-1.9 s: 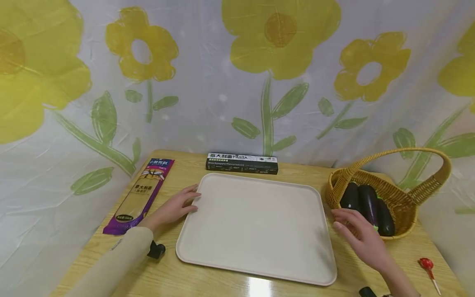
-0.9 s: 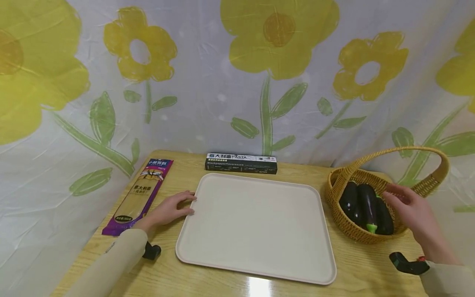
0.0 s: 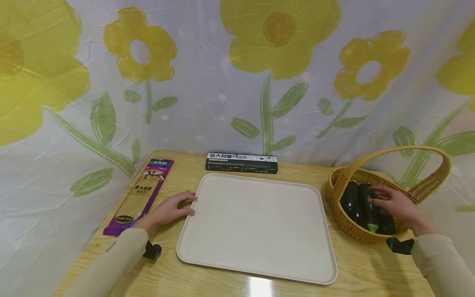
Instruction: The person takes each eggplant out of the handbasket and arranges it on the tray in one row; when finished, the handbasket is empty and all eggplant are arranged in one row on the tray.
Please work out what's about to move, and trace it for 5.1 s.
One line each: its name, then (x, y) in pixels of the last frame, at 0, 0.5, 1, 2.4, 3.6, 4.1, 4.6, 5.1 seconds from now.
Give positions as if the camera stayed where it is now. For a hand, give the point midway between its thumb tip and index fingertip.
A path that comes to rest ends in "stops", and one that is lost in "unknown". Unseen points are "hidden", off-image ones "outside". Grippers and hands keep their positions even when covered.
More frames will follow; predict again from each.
dark purple eggplant with green stem: (368, 205) (368, 205) (369, 205) (373, 202) (300, 208) (254, 210) (236, 207) (229, 208)
right hand: (359, 193) (358, 196) (357, 201) (367, 194) (293, 203) (246, 206) (228, 202) (222, 206)

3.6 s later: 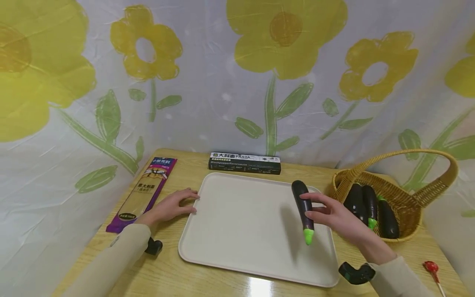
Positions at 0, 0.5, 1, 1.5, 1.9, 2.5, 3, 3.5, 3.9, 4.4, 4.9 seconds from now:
dark purple eggplant with green stem: (304, 210) (257, 211) (239, 207) (231, 208) (231, 206) stops
right hand: (296, 204) (249, 206) (231, 202) (224, 206) (223, 206) (222, 203) (229, 202) (252, 209) (287, 208) (342, 196) (360, 182)

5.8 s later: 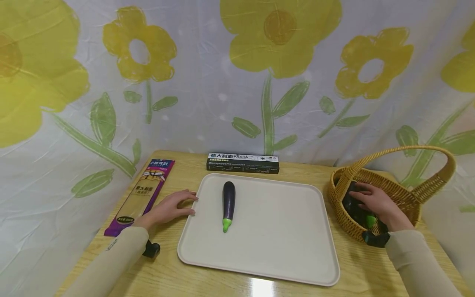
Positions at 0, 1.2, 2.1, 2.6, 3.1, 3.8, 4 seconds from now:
dark purple eggplant with green stem: (354, 203) (355, 199) (363, 203) (364, 214) (346, 222) (282, 218) (266, 220)
right hand: (345, 187) (349, 184) (358, 191) (358, 205) (338, 211) (272, 211) (257, 215)

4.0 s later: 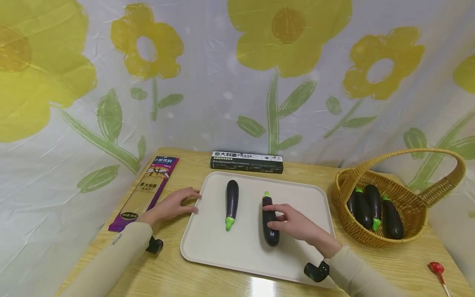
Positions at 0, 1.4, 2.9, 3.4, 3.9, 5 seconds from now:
dark purple eggplant with green stem: (269, 220) (245, 207) stops
right hand: (260, 215) (236, 204) (264, 215) (309, 206) (359, 191) (376, 184)

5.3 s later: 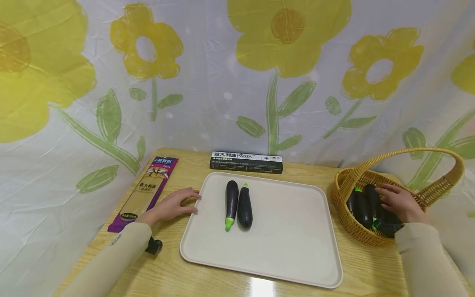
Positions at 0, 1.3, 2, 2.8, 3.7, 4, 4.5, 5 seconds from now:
dark purple eggplant with green stem: (373, 205) (372, 203) (379, 199) (373, 197) (347, 218) (323, 212) (285, 218) (266, 211)
right hand: (370, 185) (358, 195) (369, 190) (363, 190) (340, 208) (316, 203) (277, 209) (258, 205)

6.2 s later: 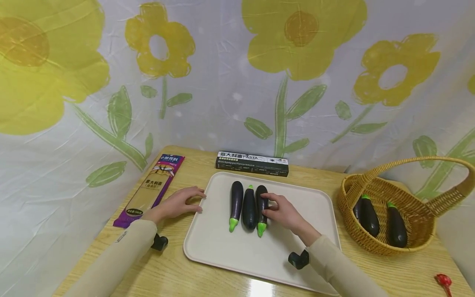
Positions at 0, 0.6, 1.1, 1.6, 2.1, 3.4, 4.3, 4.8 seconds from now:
dark purple eggplant with green stem: (369, 216) (369, 216) (369, 216) (369, 216) (369, 216) (373, 215) (377, 211) (383, 215)
right hand: (256, 203) (274, 209) (332, 208) (373, 200) (377, 194) (361, 205) (364, 203) (367, 205)

